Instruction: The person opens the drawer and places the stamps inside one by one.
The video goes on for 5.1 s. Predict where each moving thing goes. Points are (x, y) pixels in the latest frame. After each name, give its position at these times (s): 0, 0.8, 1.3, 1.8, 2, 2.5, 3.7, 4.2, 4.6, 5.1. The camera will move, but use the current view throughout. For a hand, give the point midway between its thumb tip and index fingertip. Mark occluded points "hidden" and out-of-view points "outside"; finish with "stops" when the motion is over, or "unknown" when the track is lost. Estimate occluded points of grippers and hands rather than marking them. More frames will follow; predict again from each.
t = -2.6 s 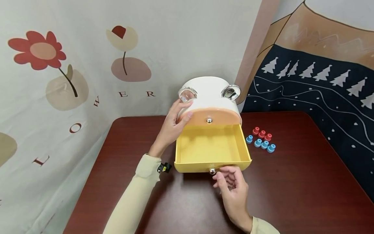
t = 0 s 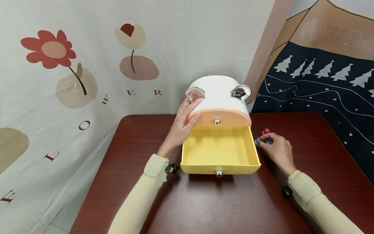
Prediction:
blue stamp: (258, 142) (266, 144) (264, 135) (230, 137) (219, 141) (201, 147) (197, 149) stops
right hand: (254, 140) (262, 143) (262, 133) (227, 136) (215, 139) (196, 146) (206, 142) (225, 136) (243, 128) (256, 132)

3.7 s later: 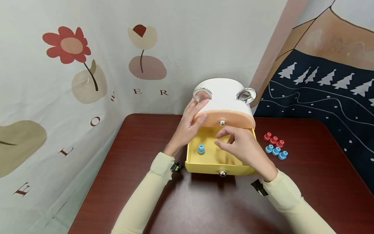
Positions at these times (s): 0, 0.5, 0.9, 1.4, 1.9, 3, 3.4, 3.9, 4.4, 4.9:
blue stamp: (269, 149) (269, 149) (269, 149) (269, 149) (269, 149) (267, 148) (269, 150) (271, 145) (258, 140) (234, 141)
right hand: (212, 141) (231, 137) (248, 130) (260, 134) (263, 141) (265, 147) (267, 148) (267, 143) (256, 138) (230, 140)

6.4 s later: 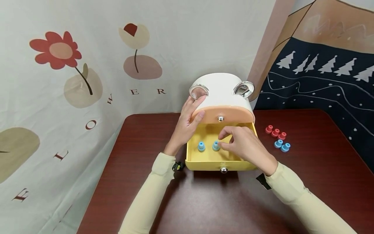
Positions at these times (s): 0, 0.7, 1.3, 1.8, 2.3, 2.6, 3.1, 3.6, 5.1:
blue stamp: (278, 144) (278, 144) (278, 144) (278, 144) (278, 144) (279, 143) (278, 143) (278, 146) (263, 133)
right hand: (214, 143) (245, 133) (260, 137) (270, 141) (278, 142) (277, 143) (275, 143) (276, 145) (262, 133)

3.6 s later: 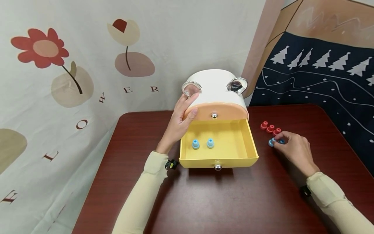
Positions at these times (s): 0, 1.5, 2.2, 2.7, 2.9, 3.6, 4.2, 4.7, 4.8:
blue stamp: (272, 142) (255, 130) (230, 135) (224, 141) stops
right hand: (270, 141) (255, 131) (228, 135) (220, 144) (219, 144) (251, 136) (265, 138) (275, 141) (276, 141)

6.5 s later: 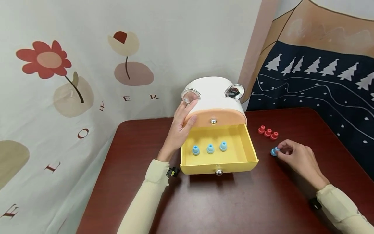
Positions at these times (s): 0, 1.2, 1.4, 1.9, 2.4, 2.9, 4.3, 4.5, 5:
yellow drawer: (218, 151) (218, 151) (218, 151) (218, 151) (218, 151) (218, 151) (217, 150) (217, 150) (216, 140)
blue stamp: (275, 151) (250, 134) (246, 134) (238, 144) (234, 146) (237, 147) stops
right hand: (273, 151) (249, 136) (243, 137) (233, 144) (232, 146) (236, 145) (213, 175) (213, 174) (211, 156)

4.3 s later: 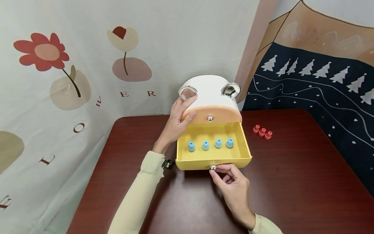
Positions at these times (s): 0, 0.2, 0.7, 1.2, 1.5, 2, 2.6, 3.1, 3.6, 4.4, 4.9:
yellow drawer: (213, 148) (213, 147) (211, 138) (210, 133) (211, 130) (211, 129) stops
right hand: (208, 171) (208, 170) (206, 153) (204, 140) (204, 134) (204, 134) (205, 133) (205, 133) (204, 141) (204, 142) (205, 152)

